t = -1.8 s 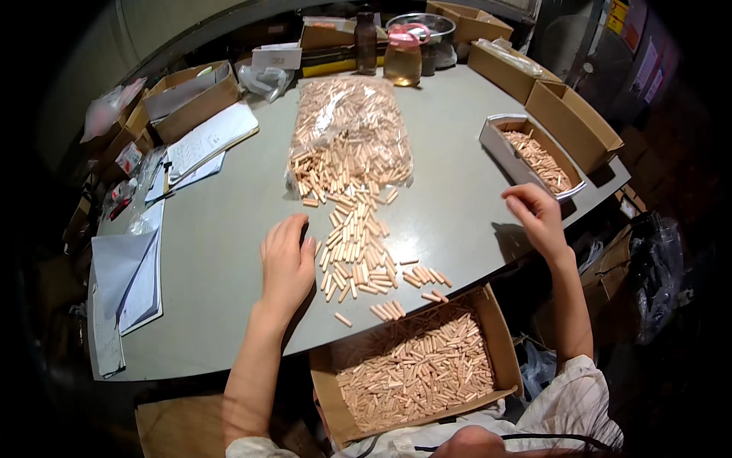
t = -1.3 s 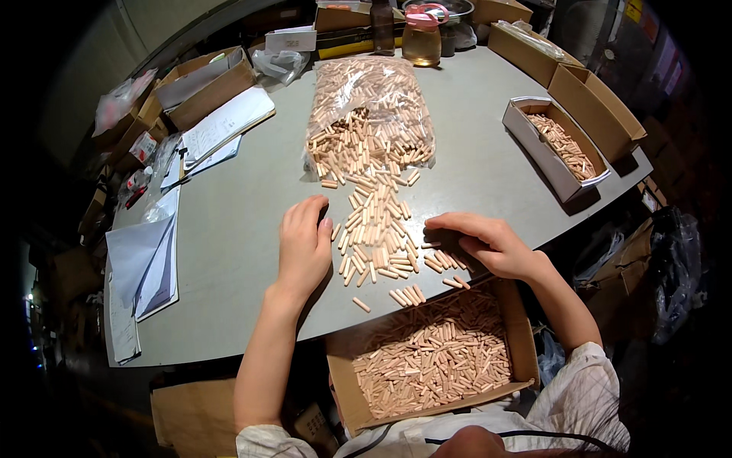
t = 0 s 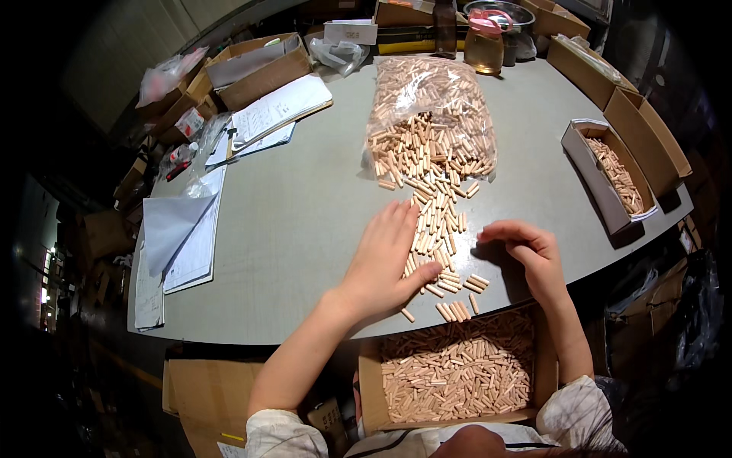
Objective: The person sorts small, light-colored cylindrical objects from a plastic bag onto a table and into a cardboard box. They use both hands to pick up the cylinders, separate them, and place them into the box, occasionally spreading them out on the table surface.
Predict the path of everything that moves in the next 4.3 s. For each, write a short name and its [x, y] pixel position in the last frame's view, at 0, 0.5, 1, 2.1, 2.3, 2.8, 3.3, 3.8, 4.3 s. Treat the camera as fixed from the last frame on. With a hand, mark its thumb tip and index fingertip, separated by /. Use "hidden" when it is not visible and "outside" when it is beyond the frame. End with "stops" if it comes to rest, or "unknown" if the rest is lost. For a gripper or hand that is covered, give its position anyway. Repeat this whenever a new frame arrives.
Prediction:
bunch of small wooden dowels: [435, 252] [449, 273] [449, 278] [449, 278] [449, 278] [448, 284] [446, 290] hidden hidden
small wooden dowel: hidden hidden [375, 242] [434, 219] [434, 219] [434, 219] [434, 219] [434, 219] hidden
left hand: [430, 261]/[413, 205] [445, 288]/[438, 227] [352, 284]/[362, 256] [390, 274]/[400, 238] [399, 278]/[407, 237] [393, 276]/[408, 251] [401, 285]/[417, 259] [372, 245]/[371, 212] [445, 234]/[433, 184]
right hand: [509, 255]/[484, 237] [492, 266]/[463, 248] [514, 263]/[487, 246] [515, 260]/[490, 223] [517, 263]/[491, 216] [522, 272]/[491, 232] [508, 286]/[472, 260] [530, 241]/[520, 214] [533, 233]/[525, 206]

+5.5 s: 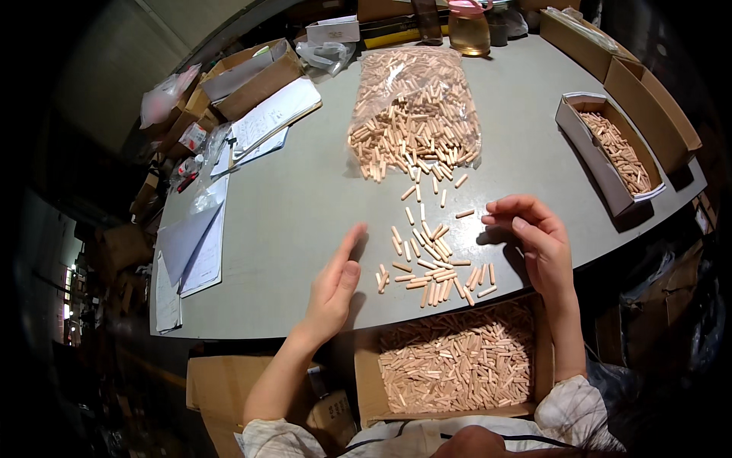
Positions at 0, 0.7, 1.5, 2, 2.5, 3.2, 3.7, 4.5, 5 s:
bunch of small wooden dowels: [435, 266] [435, 266] [448, 262] [450, 268] [450, 268] [450, 268] [450, 268] [450, 268] [466, 312]
small wooden dowel: hidden hidden hidden [418, 221] [437, 227] [439, 239] hidden hidden hidden
left hand: [359, 266]/[359, 229] [367, 274]/[373, 239] [406, 263]/[422, 239] [416, 229]/[410, 218] [433, 237]/[422, 229] [431, 234]/[427, 233] [408, 212]/[411, 185] [389, 194]/[407, 183] [453, 320]/[478, 267]
right hand: [514, 224]/[496, 206] [516, 229]/[501, 205] [512, 233]/[501, 218] [512, 236]/[501, 216] [484, 232]/[477, 215] [445, 252]/[447, 247] [622, 155]/[616, 136] [518, 187]/[493, 179] [507, 298]/[484, 271]

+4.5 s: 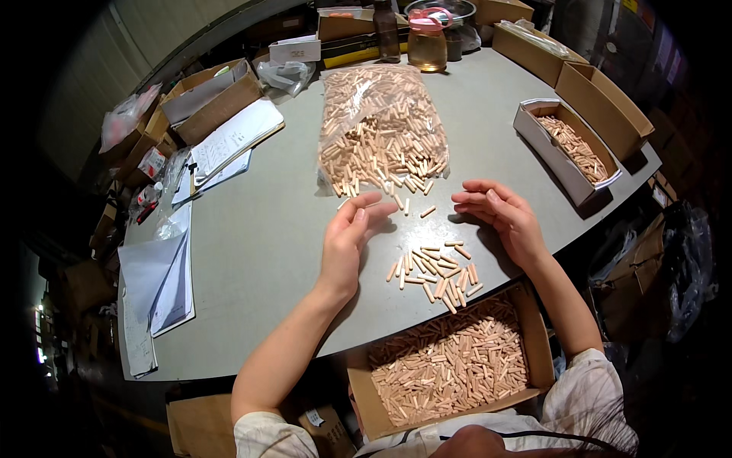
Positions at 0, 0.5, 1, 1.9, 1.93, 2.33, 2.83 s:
bunch of small wooden dowels: [437, 273] [464, 310] hidden hidden hidden hidden hidden
bunch of small wooden dowels: hidden hidden [384, 164] [403, 217] [402, 219] [406, 218] [414, 219]
left hand: [365, 209]/[380, 198] [448, 322]/[462, 269] [363, 205]/[345, 171] [390, 215]/[368, 177] [373, 206]/[352, 178] [356, 186]/[336, 174] [396, 232]/[393, 209]
right hand: [489, 190]/[462, 187] [494, 293]/[467, 273] [419, 191]/[413, 163] [427, 204]/[417, 181] [430, 199]/[421, 178] [434, 178]/[427, 184] [431, 179]/[424, 185]

